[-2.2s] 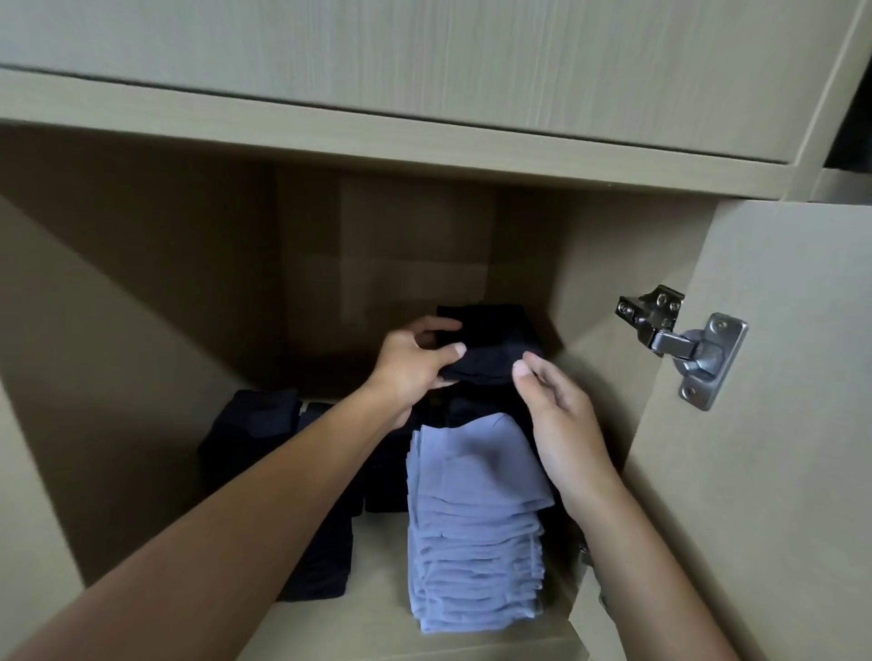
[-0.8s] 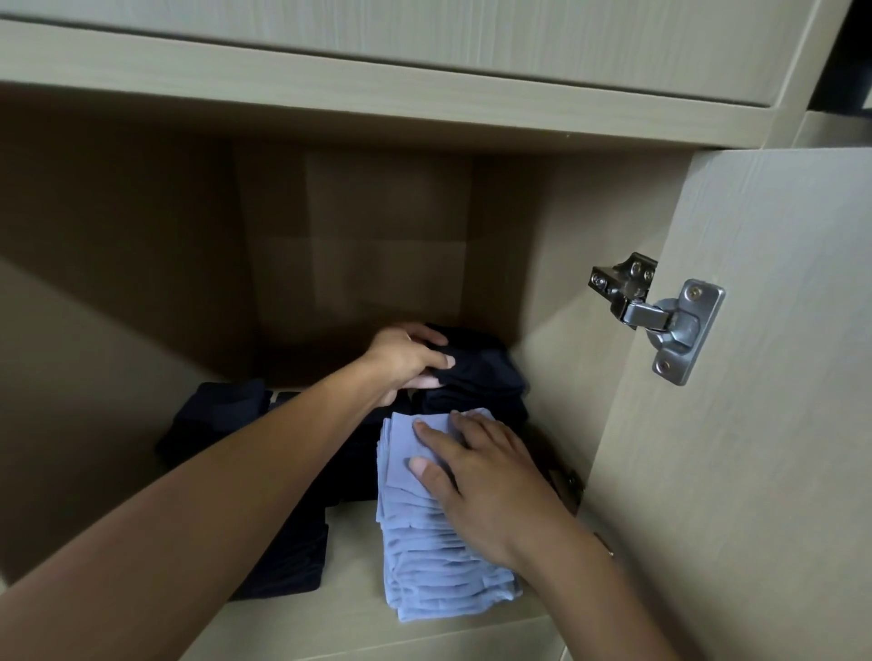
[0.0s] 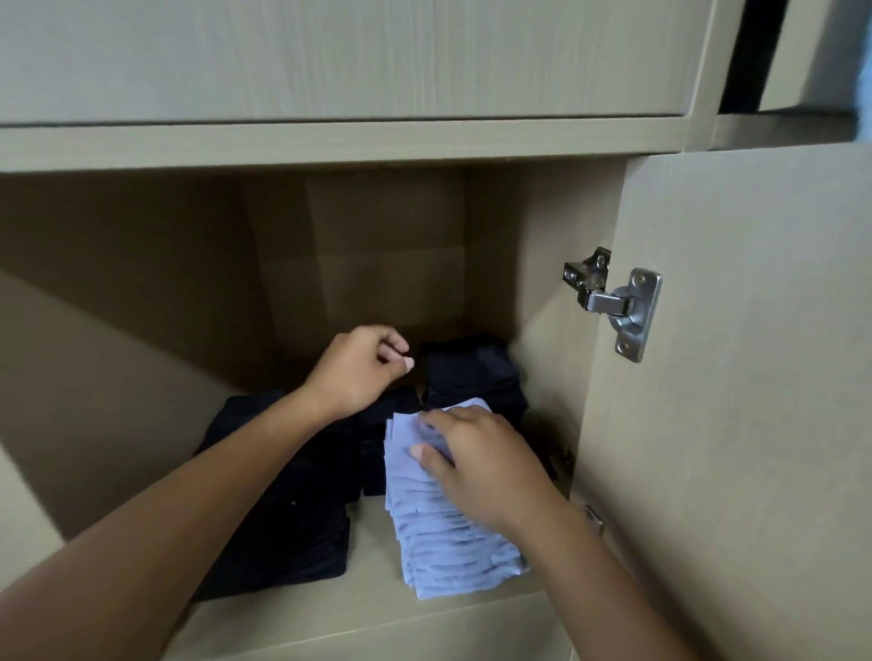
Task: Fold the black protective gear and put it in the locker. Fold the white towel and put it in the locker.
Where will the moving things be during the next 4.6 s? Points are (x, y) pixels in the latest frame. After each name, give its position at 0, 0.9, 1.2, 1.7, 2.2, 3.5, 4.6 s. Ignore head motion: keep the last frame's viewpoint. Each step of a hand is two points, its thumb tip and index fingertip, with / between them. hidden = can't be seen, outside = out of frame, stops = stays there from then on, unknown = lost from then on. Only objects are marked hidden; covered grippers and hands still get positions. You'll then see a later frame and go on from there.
left hand: (409, 360)/(405, 354) outside outside outside outside outside outside
right hand: (417, 440)/(424, 424) (287, 574)/(277, 538) outside/(143, 637) outside outside outside (144, 654)/outside

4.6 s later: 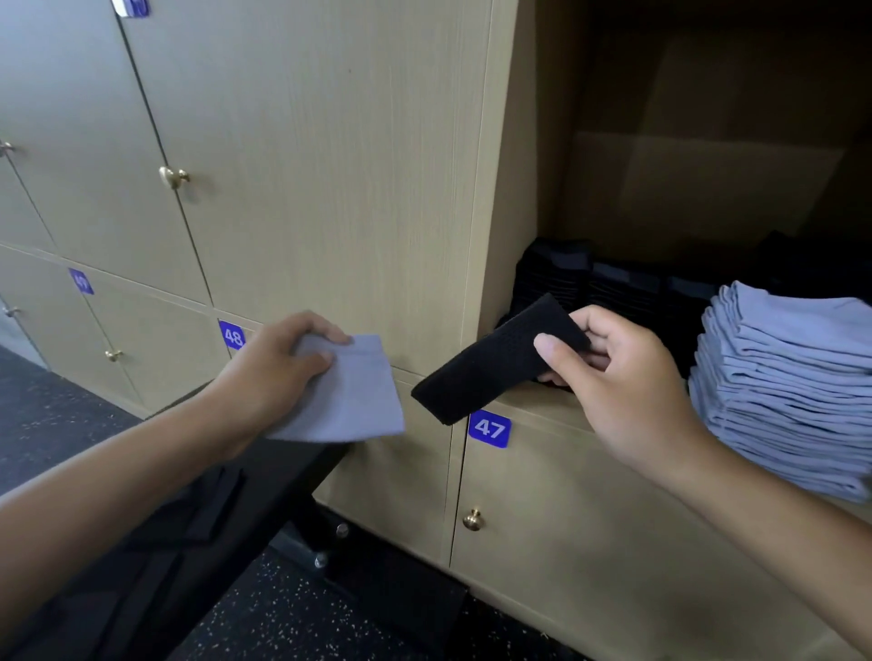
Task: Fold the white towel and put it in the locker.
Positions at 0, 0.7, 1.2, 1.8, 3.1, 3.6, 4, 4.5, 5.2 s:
folded white towel: (341, 391) (453, 465) (462, 429) (494, 410) (436, 441) (444, 417) (481, 414) (603, 413) outside
narrow black strap: (500, 358) (492, 420) (457, 378) (474, 364) (557, 335) (552, 345) hidden hidden hidden
left hand: (325, 351)/(348, 335) (505, 430)/(468, 398) (446, 402)/(466, 357) (463, 379)/(488, 362) (464, 427)/(475, 403) (450, 390)/(466, 339) (481, 385)/(470, 342) (545, 345)/(554, 352) (695, 255)/(647, 236)
right hand: (540, 339)/(542, 347) (474, 352)/(497, 379) (463, 423)/(482, 384) (476, 406)/(504, 367) (567, 359)/(550, 329) (515, 337)/(523, 331) (517, 379)/(529, 370) (587, 338)/(584, 352) (818, 240)/(830, 250)

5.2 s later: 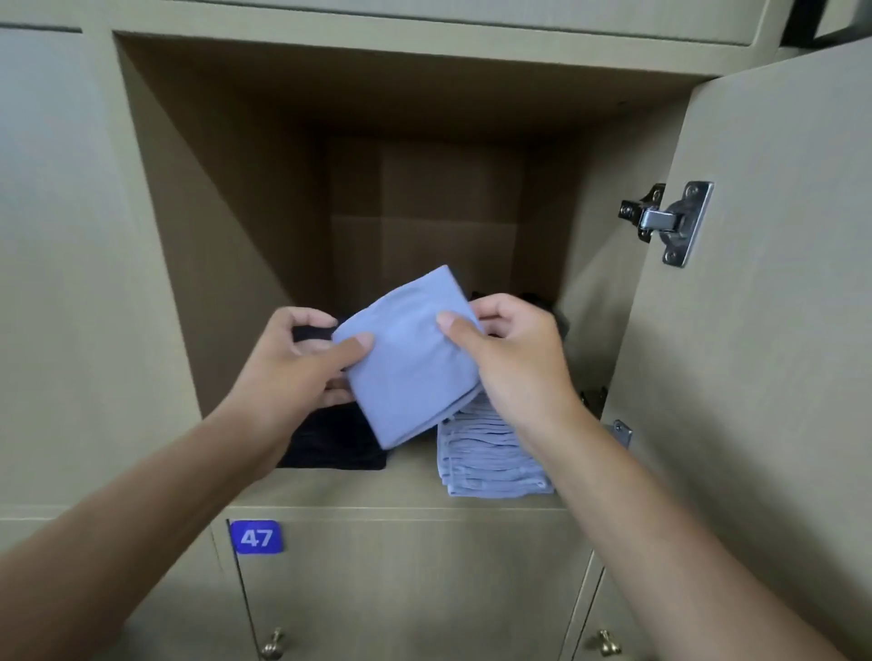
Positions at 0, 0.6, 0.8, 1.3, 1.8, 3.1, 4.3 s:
folded white towel: (411, 354) (490, 307) (495, 323) (490, 345) (490, 339) (490, 341) (485, 349)
left hand: (368, 336)/(337, 322) (456, 311)/(459, 299) (473, 324)/(467, 314) (470, 345)/(452, 327) (465, 341)/(461, 346) (456, 334)/(446, 341) (433, 308)/(426, 322)
right hand: (441, 315)/(453, 319) (523, 320)/(510, 298) (528, 319)/(516, 305) (516, 345)/(512, 331) (521, 336)/(521, 316) (533, 332)/(546, 339) (529, 327)/(529, 317)

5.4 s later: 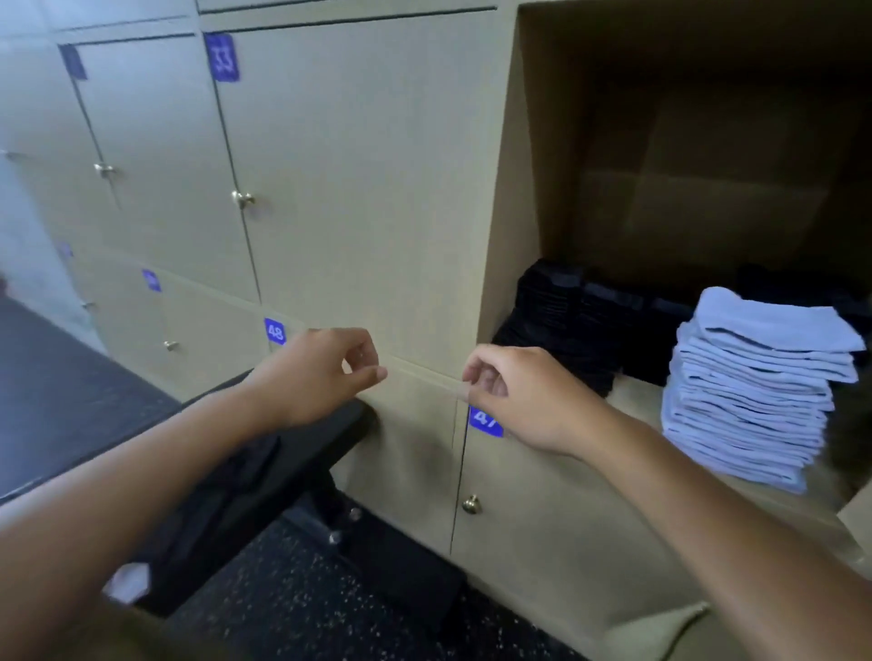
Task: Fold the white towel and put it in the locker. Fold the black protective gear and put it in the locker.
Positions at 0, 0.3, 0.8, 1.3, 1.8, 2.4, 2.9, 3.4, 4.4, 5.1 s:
black velcro wrap: hidden (188, 449) (192, 451) (222, 459) (275, 415) (321, 387) (391, 372) (491, 347) (520, 333) (582, 315)
black velcro wrap: hidden (232, 467) (232, 467) (258, 465) (268, 441) (335, 448) (393, 456) (460, 418) (509, 372) (488, 369)
left hand: (382, 370)/(370, 374) (260, 371)/(246, 376) (216, 449)/(208, 418) (267, 496)/(271, 431) (276, 416)/(271, 412) (333, 387)/(345, 386) (389, 411)/(404, 386) (447, 389)/(450, 382) (494, 336)/(486, 350) (498, 360)/(488, 359)
right hand: (459, 386)/(466, 386) (365, 392)/(375, 390) (320, 417)/(325, 403) (310, 444)/(314, 425) (333, 436)/(339, 417) (351, 375)/(355, 374) (423, 365)/(414, 363) (521, 351)/(511, 351) (555, 344)/(555, 307) (615, 310)/(600, 304)

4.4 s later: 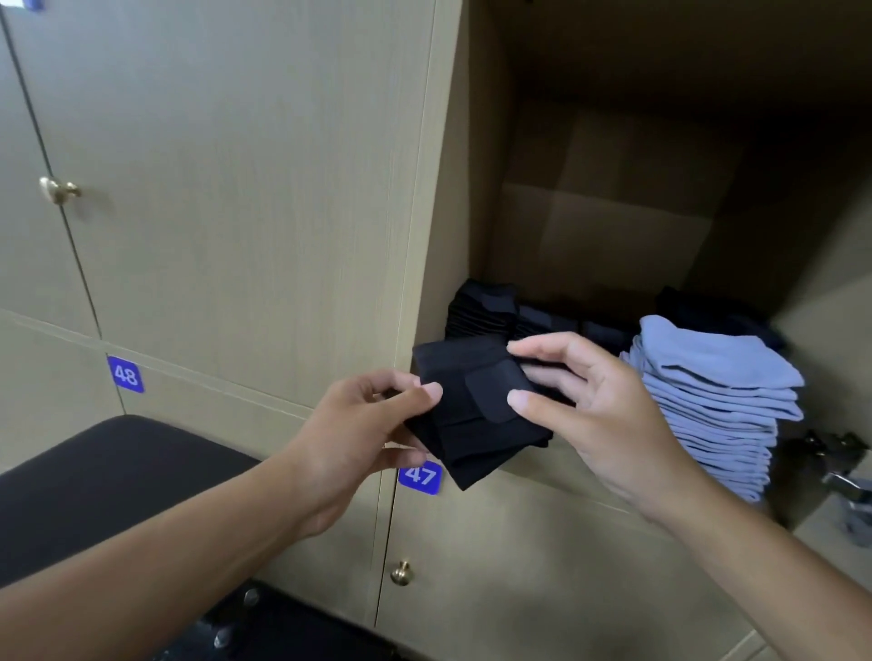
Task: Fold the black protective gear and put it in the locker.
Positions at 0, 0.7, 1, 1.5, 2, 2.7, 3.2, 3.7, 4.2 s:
black velcro wrap: (480, 395) (540, 360) (570, 304) (551, 296) (545, 310) stops
black velcro wrap: (466, 447) (438, 439) (438, 448) (441, 444) (439, 445) (442, 418) (475, 400) (585, 285) (616, 274)
left hand: (437, 390)/(428, 409) (440, 417)/(428, 418) (436, 428)/(426, 426) (441, 425)/(429, 420) (440, 427)/(429, 420) (430, 402)/(422, 386) (444, 393)/(441, 376) (459, 411)/(467, 406) (473, 424)/(478, 417)
right hand: (513, 399)/(511, 353) (571, 349)/(554, 342) (587, 299)/(580, 284) (578, 303)/(570, 291) (569, 309)/(572, 303) (474, 377)/(468, 355) (501, 395)/(487, 381) (613, 291)/(591, 240) (626, 257)/(619, 240)

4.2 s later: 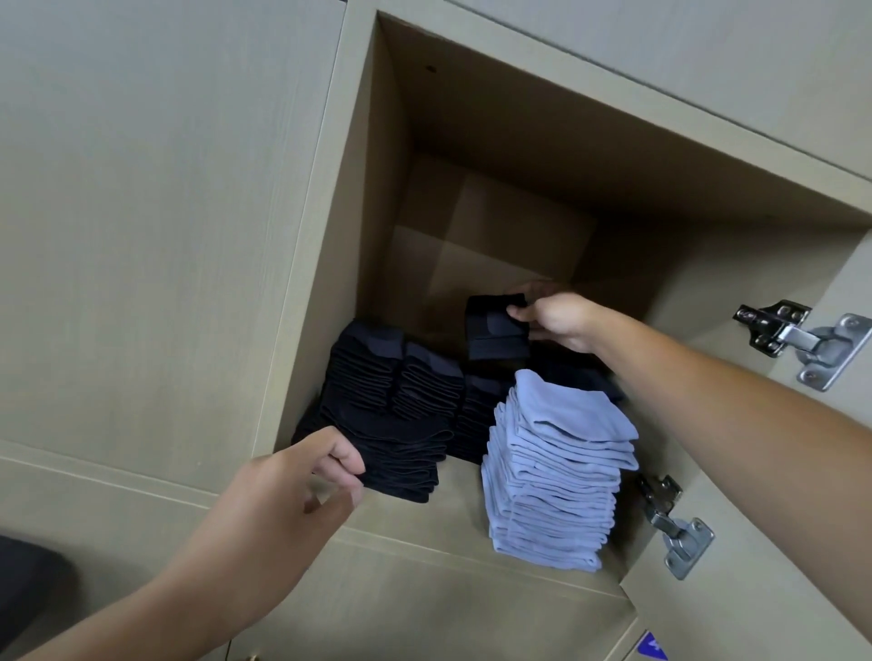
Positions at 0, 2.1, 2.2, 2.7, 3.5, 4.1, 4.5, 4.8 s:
black velcro wrap: (497, 327) (487, 376) (487, 376) hidden hidden hidden hidden hidden
left hand: (350, 490)/(357, 482) (330, 508)/(337, 492) (319, 502)/(330, 488) (257, 508)/(253, 505) outside unknown
right hand: (506, 313)/(500, 296) (514, 363)/(510, 355) (513, 361)/(497, 347) (429, 425)/(411, 401) outside/(59, 657) outside outside outside

